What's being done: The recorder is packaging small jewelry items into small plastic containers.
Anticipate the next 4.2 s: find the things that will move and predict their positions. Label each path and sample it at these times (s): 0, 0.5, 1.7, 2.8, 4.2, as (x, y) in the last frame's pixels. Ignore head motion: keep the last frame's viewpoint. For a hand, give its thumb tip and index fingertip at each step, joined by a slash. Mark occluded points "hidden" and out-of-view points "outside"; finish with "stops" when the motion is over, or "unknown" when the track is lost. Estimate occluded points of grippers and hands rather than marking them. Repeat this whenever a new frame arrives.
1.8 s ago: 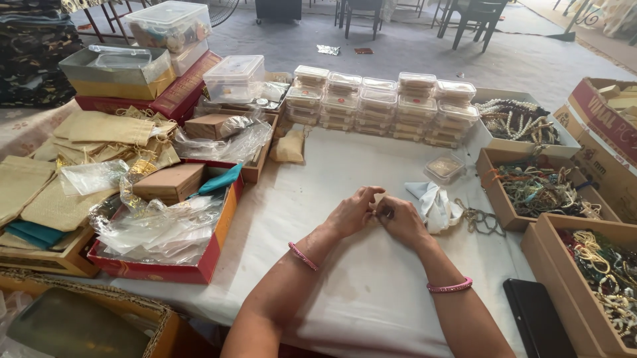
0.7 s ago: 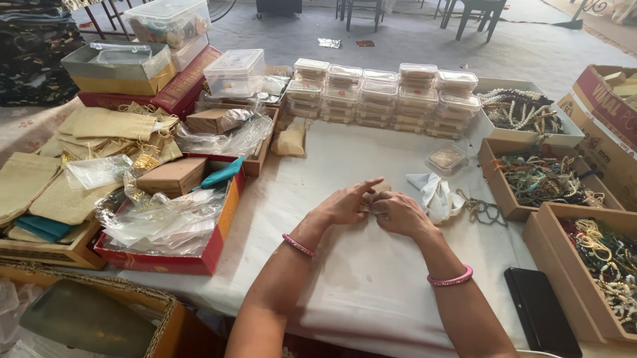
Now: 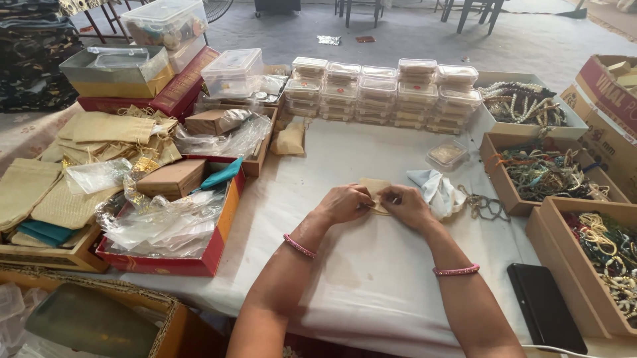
left hand: (368, 208)/(371, 206) (366, 212)/(372, 207) (369, 191)/(370, 186) (371, 192)/(368, 188) (369, 179)/(359, 186)
right hand: (382, 202)/(380, 194) (379, 204)/(376, 196) (379, 202)/(376, 188) (375, 196)/(378, 192) (379, 184)/(375, 183)

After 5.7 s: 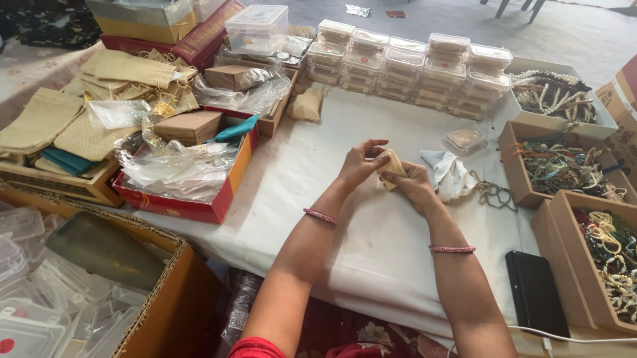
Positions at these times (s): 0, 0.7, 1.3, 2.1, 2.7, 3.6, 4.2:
small beige fabric pouch: (391, 169) (372, 178) (356, 174) (373, 164) (378, 164) (399, 159) (437, 159)
clear hinged plastic container with red sticker: hidden hidden hidden hidden outside (340, 122) (383, 146)
white wiping cloth: (449, 175) (449, 175) (449, 175) (449, 175) (449, 175) (449, 175) (471, 141)
left hand: (389, 157)/(387, 141) (221, 116)/(194, 109) outside (17, 264)/outside (6, 303)/outside (317, 134)/(336, 99) (357, 119)/(368, 140)
right hand: (383, 173)/(382, 167) (360, 180)/(360, 180) (375, 167)/(375, 162) (390, 156)/(391, 154) (394, 155)/(394, 152) (404, 158)/(400, 147) (446, 149)/(453, 147)

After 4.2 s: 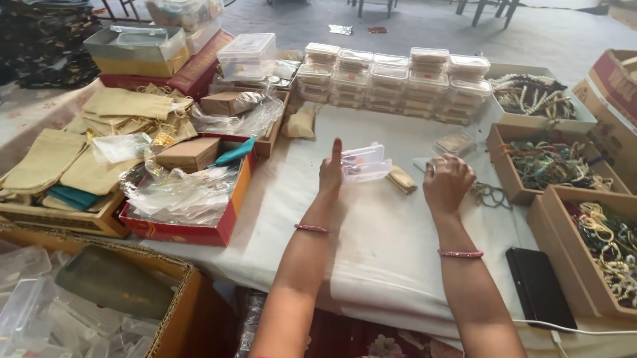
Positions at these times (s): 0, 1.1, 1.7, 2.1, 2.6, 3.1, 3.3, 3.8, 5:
clear hinged plastic container with red sticker: (364, 164) (382, 170) (373, 165) (372, 170) (371, 166) (374, 164) (378, 163) (362, 159) (354, 151)
white wiping cloth: (430, 166) (355, 162) (355, 170) (384, 155) (357, 173) (378, 178) (360, 175) (375, 166) (355, 171)
left hand: (336, 141)/(350, 159) (333, 147)/(371, 144) (349, 154)/(377, 158) (355, 156)/(379, 154) (341, 152)/(372, 152) (349, 154)/(375, 157) (351, 154)/(381, 162) (334, 151)/(362, 142) (349, 160)/(364, 146)
right hand: (423, 163)/(430, 160) (353, 199)/(354, 171) (355, 198)/(353, 176) (372, 179)/(380, 155) (372, 195)/(357, 183) (374, 194)/(364, 184) (370, 195)/(357, 174) (380, 191)/(370, 165) (358, 191)/(364, 163)

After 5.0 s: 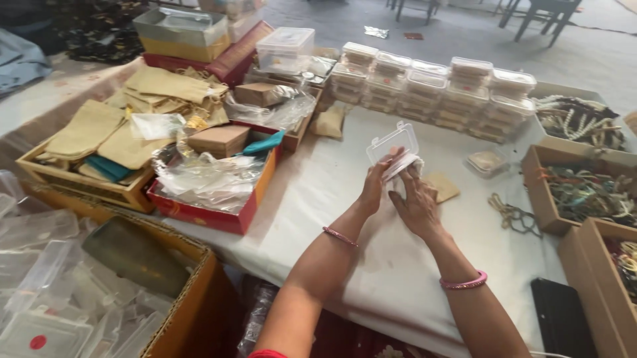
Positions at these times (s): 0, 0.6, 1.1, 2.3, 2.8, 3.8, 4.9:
clear hinged plastic container with red sticker: (393, 152) (382, 153) (396, 158) (418, 177) (418, 172) (403, 159) (407, 166)
white wiping cloth: (409, 168) (414, 186) (423, 181) (454, 156) (448, 157) (416, 176) (429, 174)
left hand: (387, 160)/(403, 149) (370, 154)/(379, 143) (391, 151)/(384, 146) (414, 167)/(434, 162) (408, 166)/(432, 161) (386, 158)/(405, 153) (410, 168)/(416, 158)
right hand: (392, 192)/(402, 165) (429, 181)/(423, 170) (417, 179)/(418, 167) (417, 185)/(434, 154) (416, 190)/(428, 156) (396, 189)/(398, 175) (419, 179)/(420, 177)

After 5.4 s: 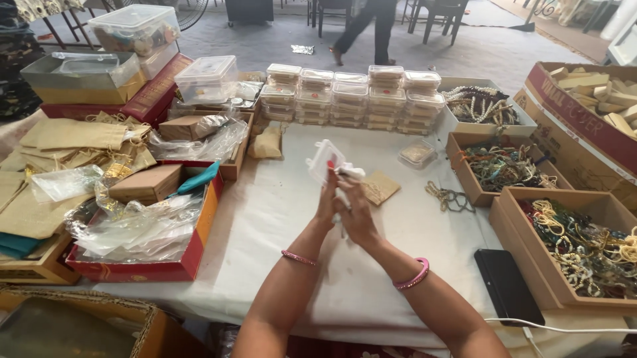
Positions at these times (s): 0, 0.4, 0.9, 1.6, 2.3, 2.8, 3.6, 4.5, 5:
clear hinged plastic container with red sticker: (329, 168) (336, 172) (329, 166) (329, 169) (320, 174) (329, 159) (340, 164) (351, 169) (334, 161)
white wiping cloth: (351, 176) (360, 178) (354, 175) (351, 178) (329, 169) (344, 170) (354, 149) (370, 147) (356, 171)
left hand: (333, 172)/(344, 164) (328, 170)/(339, 160) (334, 172)/(336, 154) (354, 184)/(335, 152) (314, 171)/(332, 164) (337, 170)/(339, 162) (328, 163)/(347, 152) (338, 165)/(347, 151) (315, 159)/(325, 146)
right hand: (342, 193)/(343, 181) (355, 185)/(355, 169) (354, 188)/(360, 164) (355, 187)/(361, 161) (321, 195)/(320, 171) (343, 174)/(344, 159) (344, 174)/(342, 154) (366, 169)/(363, 153) (353, 179)/(348, 169)

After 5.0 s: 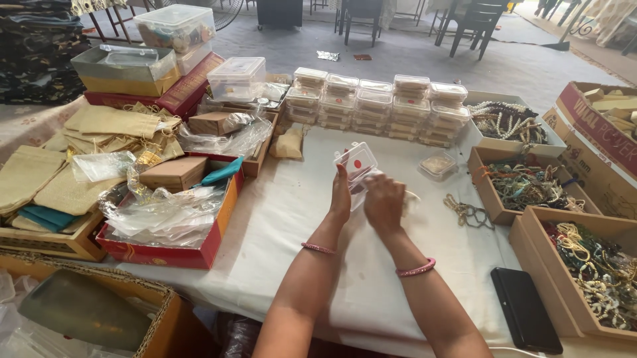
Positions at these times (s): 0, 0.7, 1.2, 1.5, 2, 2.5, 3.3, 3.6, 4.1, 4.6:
clear hinged plastic container with red sticker: (357, 168) (375, 174) (366, 176) (360, 166) (358, 166) (337, 160) (362, 171) (342, 168) (316, 170) (372, 165)
white wiping cloth: (378, 179) (365, 176) (407, 193) (382, 175) (370, 180) (358, 163) (384, 191) (365, 190) (331, 193) (379, 171)
left hand: (339, 164)/(349, 152) (354, 173)/(372, 168) (366, 171)/(363, 160) (366, 173)/(364, 160) (357, 168)/(368, 179) (330, 161)/(351, 152) (368, 177)/(375, 162) (352, 168)/(352, 152) (323, 163)/(325, 154) (380, 179)/(379, 165)
right hand: (374, 188)/(370, 177) (362, 184)/(358, 172) (372, 190)/(370, 189) (378, 185)/(375, 181) (365, 191)/(360, 184) (344, 190)/(359, 160) (404, 169)/(384, 165) (381, 176)/(361, 178) (332, 204)/(331, 186) (384, 179)/(385, 166)

